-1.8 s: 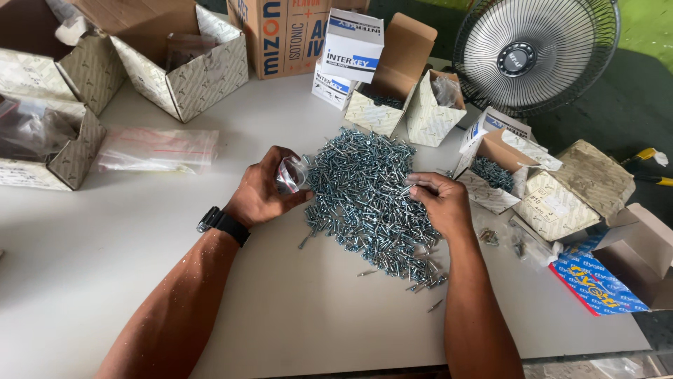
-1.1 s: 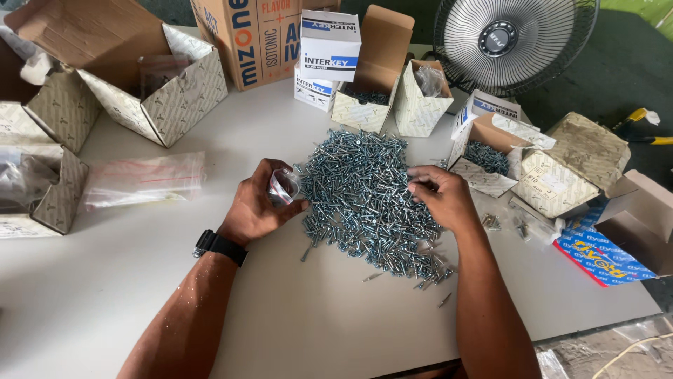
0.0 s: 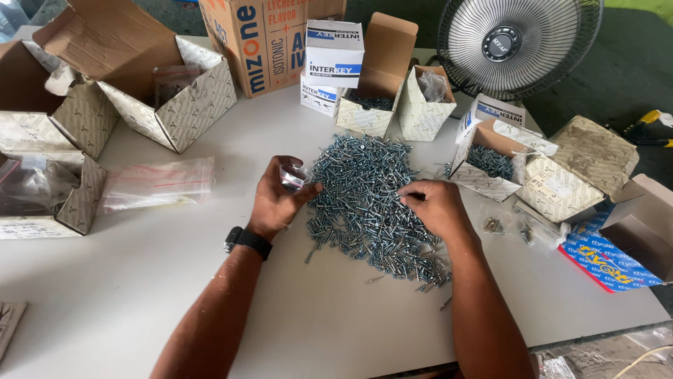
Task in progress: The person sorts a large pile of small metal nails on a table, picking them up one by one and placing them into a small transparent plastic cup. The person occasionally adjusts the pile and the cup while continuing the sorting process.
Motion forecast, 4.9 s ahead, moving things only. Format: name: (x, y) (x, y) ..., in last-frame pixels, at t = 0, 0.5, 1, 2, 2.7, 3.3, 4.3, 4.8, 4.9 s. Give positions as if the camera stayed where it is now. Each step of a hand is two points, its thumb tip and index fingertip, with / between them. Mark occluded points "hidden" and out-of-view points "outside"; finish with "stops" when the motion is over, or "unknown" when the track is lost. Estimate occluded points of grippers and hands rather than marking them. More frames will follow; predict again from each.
small clear zip bag: (293, 177) (309, 189) stops
small bunch of metal nails: hidden (410, 185) (382, 184) (410, 193) (412, 194) (413, 195) (433, 204) (425, 207) (425, 207)
left hand: (320, 188)/(299, 166) (333, 203)/(314, 175) (339, 206)/(321, 177) stops
right hand: (406, 199)/(398, 192) (409, 190)/(411, 178) (389, 185)/(389, 174) (407, 204)/(404, 191) (399, 209)/(394, 203) (406, 201)/(405, 187) (428, 207)/(424, 197) (421, 214)/(413, 200) (422, 211)/(415, 201)

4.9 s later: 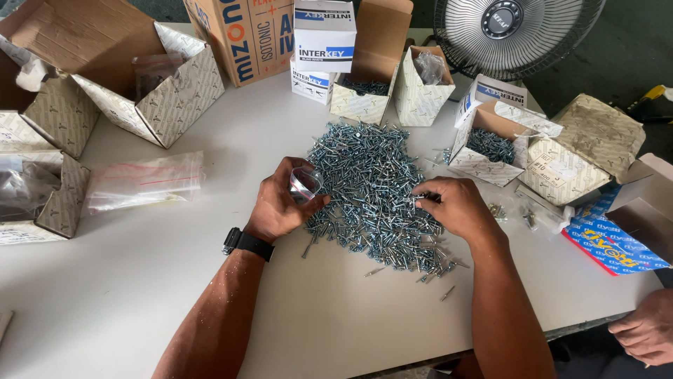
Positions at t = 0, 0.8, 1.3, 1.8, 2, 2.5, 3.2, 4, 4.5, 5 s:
small clear zip bag: (305, 183) (303, 184) (305, 184) (304, 185) (305, 183) (306, 183) (306, 182) (301, 177) (268, 181) (283, 180)
small bunch of metal nails: (423, 197) (431, 190) (435, 187) (423, 189) (424, 188) (429, 185) (342, 172) hidden hidden hidden
left hand: (328, 201)/(311, 173) (328, 200)/(309, 173) (328, 201)/(310, 175) (330, 200)/(312, 174) (329, 200)/(311, 173) (330, 200)/(312, 172) (331, 202)/(314, 171) (329, 193)/(311, 165) (273, 157)/(262, 147) (264, 156)/(282, 139)
right hand: (420, 201)/(412, 191) (423, 198)/(420, 183) (436, 186)/(430, 173) (414, 192)/(412, 182) (415, 190)/(414, 181) (422, 188)/(424, 175) (351, 173)/(349, 157) (371, 176)/(368, 159) (427, 204)/(423, 186) (283, 175)/(284, 169)

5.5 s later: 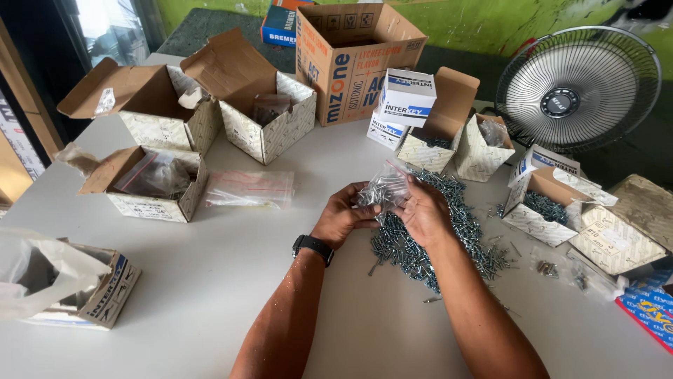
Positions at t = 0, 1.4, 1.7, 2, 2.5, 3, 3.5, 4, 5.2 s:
small clear zip bag: (385, 189) (384, 210) (391, 215) (385, 208) (387, 216) (385, 217) (386, 210) (378, 210) (381, 217)
small bunch of metal nails: hidden hidden (501, 259) (498, 254) (504, 243) (403, 201) (393, 200) hidden hidden
left hand: (383, 208)/(374, 186) (388, 230)/(378, 205) (391, 227)/(382, 210) (386, 222)/(376, 206) (406, 237)/(388, 202) (407, 235)/(389, 200) (403, 230)/(386, 199) (396, 233)/(385, 194) (382, 205)/(377, 204)
right hand: (408, 179)/(399, 174) (505, 272)/(489, 247) (499, 271)/(487, 249) (497, 263)/(489, 248) (502, 243)/(504, 227) (404, 203)/(405, 188) (404, 202)/(392, 192) (394, 215)/(391, 218) (394, 204)/(391, 197)

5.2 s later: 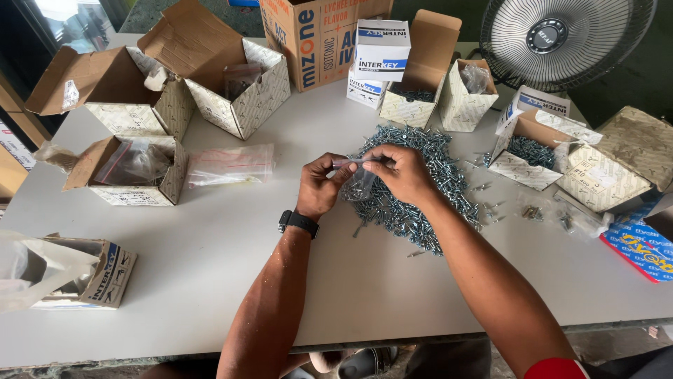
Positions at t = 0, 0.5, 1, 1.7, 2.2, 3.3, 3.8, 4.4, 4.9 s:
small clear zip bag: (356, 178) (359, 187) (359, 195) (355, 192) (353, 179) outside hidden hidden hidden
left hand: (356, 166)/(352, 165) (356, 183)/(351, 182) (351, 191)/(352, 188) (347, 193)/(356, 182) (351, 184)/(350, 174) outside outside (252, 140)/(249, 133) (243, 157)/(242, 147)
right hand: (368, 163)/(364, 157) (373, 183)/(367, 178) (368, 187)/(366, 180) (361, 181)/(356, 185) (363, 186)/(360, 170) outside outside (280, 170)/(280, 176) (278, 170)/(268, 164)

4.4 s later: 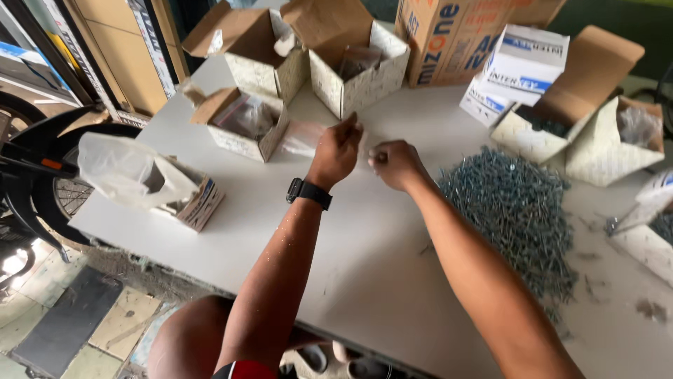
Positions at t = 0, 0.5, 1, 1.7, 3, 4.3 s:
small clear zip bag: hidden hidden (350, 141) (383, 148) (519, 219) (536, 235)
left hand: (360, 122)/(359, 114) (346, 136)/(346, 126) (340, 150)/(343, 127) (367, 158)/(365, 136) (507, 213)/(507, 210) (547, 283)/(554, 203)
right hand: (374, 159)/(372, 165) (371, 158)/(363, 150) (367, 140)/(368, 141) (388, 154)/(405, 145) (529, 231)/(535, 219) (534, 230)/(540, 230)

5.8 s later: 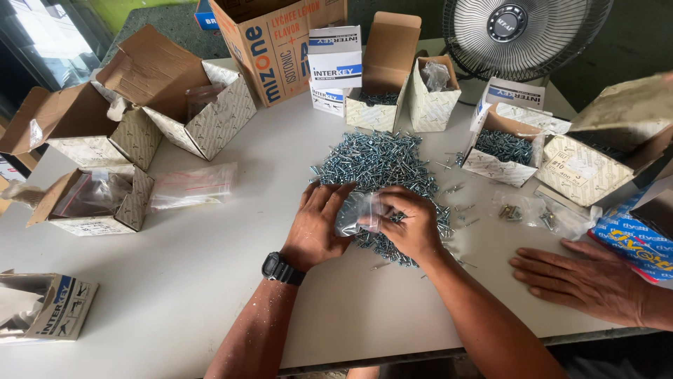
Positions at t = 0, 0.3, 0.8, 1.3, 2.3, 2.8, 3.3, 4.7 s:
small clear zip bag: (359, 213) (354, 208) (353, 192) (333, 200) (361, 218) (355, 219) (300, 192) (304, 197)
left hand: (352, 229)/(353, 183) (354, 213)/(345, 191) (332, 188)/(313, 169) (341, 195)/(307, 178) (365, 226)/(370, 200) (356, 215)/(360, 197) (302, 191)/(292, 164) (312, 204)/(299, 173)
right hand: (365, 214)/(368, 201) (376, 199)/(375, 204) (374, 201)/(365, 202) (360, 216)/(348, 219) (354, 215)/(366, 211) (357, 213)/(356, 213) (387, 208)/(423, 168) (421, 321)/(456, 224)

